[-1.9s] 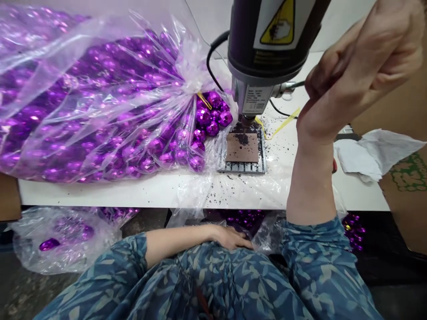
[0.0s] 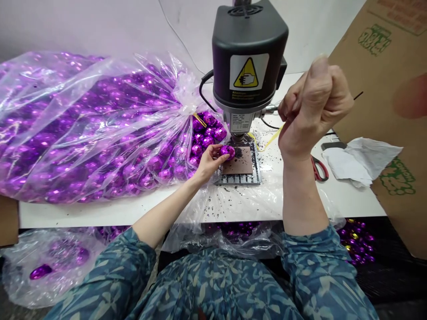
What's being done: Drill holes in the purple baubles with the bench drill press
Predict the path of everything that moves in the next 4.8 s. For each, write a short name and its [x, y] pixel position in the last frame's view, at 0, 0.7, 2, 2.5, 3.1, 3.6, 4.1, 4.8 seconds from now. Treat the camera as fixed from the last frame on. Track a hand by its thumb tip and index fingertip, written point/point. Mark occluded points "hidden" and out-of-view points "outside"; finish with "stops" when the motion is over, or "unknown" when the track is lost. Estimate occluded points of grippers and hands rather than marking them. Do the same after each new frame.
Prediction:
drill press feed lever: [278, 109] [276, 110] [273, 124] [274, 104] [273, 104] [274, 104] [274, 106] [277, 107]
purple bauble: [228, 153] [237, 157] [236, 156] [233, 171] hidden hidden hidden hidden
purple bauble: [207, 141] [207, 141] [207, 141] [207, 141] [209, 143] [210, 144] [216, 143] [233, 153]
left hand: [230, 154]/[222, 147] [240, 163]/[234, 150] [241, 163]/[234, 150] [240, 182]/[238, 170] [213, 152]/[223, 148] [210, 143]/[211, 137] [216, 141]/[214, 136] [236, 157]/[231, 146]
right hand: [329, 60]/[300, 105] [323, 68]/[300, 112] [285, 132]/[288, 155] [316, 35]/[303, 82] [321, 32]/[310, 84] [325, 38]/[307, 82] [327, 41]/[305, 91] [328, 45]/[299, 92]

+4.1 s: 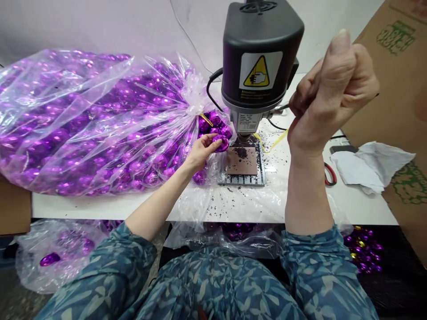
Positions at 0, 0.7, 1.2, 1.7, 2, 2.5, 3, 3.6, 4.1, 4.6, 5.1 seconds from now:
drill press feed lever: [286, 107] [288, 108] [286, 110] [284, 117] [283, 119] [284, 111] [284, 110] [284, 109] [287, 109] stops
purple bauble: [221, 143] [238, 154] [242, 157] [242, 157] [242, 157] [242, 157] [245, 232] hidden hidden hidden hidden
purple bauble: [226, 132] [226, 132] [226, 132] [226, 132] [226, 132] [226, 132] [226, 132] [227, 130] [217, 138] [229, 153] [236, 154]
left hand: [222, 140]/[220, 136] [241, 158]/[236, 146] [244, 165]/[240, 150] [244, 165]/[239, 150] [244, 165]/[239, 150] [244, 164]/[239, 150] [239, 244]/[252, 241] [230, 133]/[230, 128] [219, 136]/[215, 130] [227, 148]/[227, 142] [238, 156]/[233, 147]
right hand: [348, 39]/[319, 92] [349, 43]/[312, 92] [339, 59]/[312, 109] [320, 107]/[307, 141] [306, 124]/[299, 148] [331, 94]/[304, 132] unknown

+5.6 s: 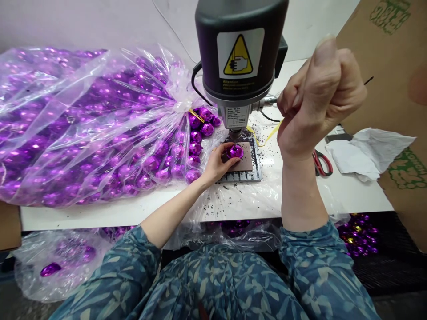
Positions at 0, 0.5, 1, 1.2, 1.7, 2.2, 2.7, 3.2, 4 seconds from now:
drill press feed lever: [276, 100] [272, 107] [273, 116] [272, 103] [271, 103] [272, 97] [273, 99] stops
purple bauble: [236, 153] [236, 153] [236, 153] [235, 153] [243, 230] hidden hidden hidden hidden
purple bauble: [207, 130] [207, 130] [207, 130] [207, 130] [207, 130] [207, 127] [215, 146] [228, 148] [235, 153]
left hand: [239, 159]/[234, 145] [239, 158]/[234, 146] [239, 159]/[234, 146] [239, 158]/[233, 146] [241, 245]/[250, 238] [212, 136]/[217, 132] [217, 145]/[212, 138] [231, 151]/[222, 144] [238, 160]/[233, 147]
right hand: [355, 49]/[305, 102] [313, 93]/[302, 133] [289, 128]/[291, 149] [319, 79]/[298, 126] unknown

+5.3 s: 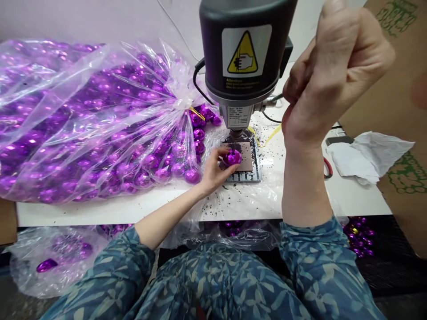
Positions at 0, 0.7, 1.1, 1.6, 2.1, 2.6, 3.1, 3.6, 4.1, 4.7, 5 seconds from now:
drill press feed lever: [280, 97] [277, 96] [280, 98] [282, 98] [287, 99] [288, 100] [290, 101] [285, 101] [277, 109] [278, 114] [280, 101]
purple bauble: [199, 135] [199, 135] [209, 145] [222, 153] [229, 153] [235, 152] [234, 152] [236, 153] [236, 152] [237, 153] [233, 163]
left hand: [239, 168]/[231, 156] [207, 159]/[218, 156] [212, 148]/[213, 138] [224, 152]/[218, 144] [232, 160]/[229, 144] [238, 157]/[234, 144] [238, 158]/[235, 144] [241, 159]/[234, 146] [241, 160]/[234, 146] [241, 159]/[234, 146] [241, 171]/[233, 159]
right hand: outside/[312, 76] outside/[315, 74] [352, 2]/[309, 78] unknown

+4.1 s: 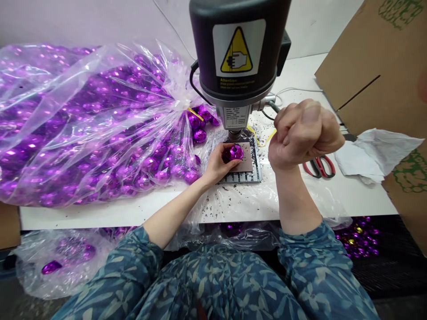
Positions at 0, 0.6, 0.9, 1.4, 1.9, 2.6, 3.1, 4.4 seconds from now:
drill press feed lever: [276, 109] [277, 115] [277, 101] [275, 100] [276, 99] [280, 101] stops
purple bauble: [236, 153] [236, 154] [233, 164] hidden hidden hidden hidden hidden
purple bauble: [199, 136] [199, 136] [199, 136] [199, 136] [199, 133] [230, 151] [236, 156] [236, 153]
left hand: [241, 160]/[233, 147] [241, 160]/[234, 147] [241, 172]/[232, 160] [239, 238]/[248, 230] [206, 139]/[209, 131] [233, 154]/[225, 145] [238, 162]/[233, 148] [241, 160]/[231, 147]
right hand: [304, 111]/[297, 141] [297, 118]/[293, 147] unknown

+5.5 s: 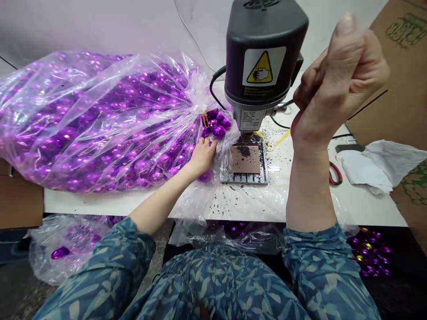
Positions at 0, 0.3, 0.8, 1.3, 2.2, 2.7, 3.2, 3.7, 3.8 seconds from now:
drill press feed lever: [290, 103] [291, 103] [293, 105] [293, 105] [288, 113] [287, 116] [288, 118] [290, 105] [290, 106]
purple bauble: [208, 147] [224, 144] [237, 150] [244, 154] [245, 155] [245, 155] [245, 156] [255, 239] hidden
left hand: [211, 153]/[220, 146] [225, 145]/[225, 136] [237, 152]/[234, 143] [245, 162]/[241, 148] [249, 163]/[241, 149] [250, 163]/[243, 149] [250, 163]/[243, 149] [254, 254]/[267, 253] [250, 255]/[265, 261]
right hand: [354, 21]/[326, 77] [352, 23]/[318, 79] [354, 30]/[326, 80] [352, 36]/[322, 86] [337, 95]/[311, 136] [312, 118]/[304, 146] [310, 118]/[304, 147] [373, 45]/[323, 100] [371, 46]/[323, 101]

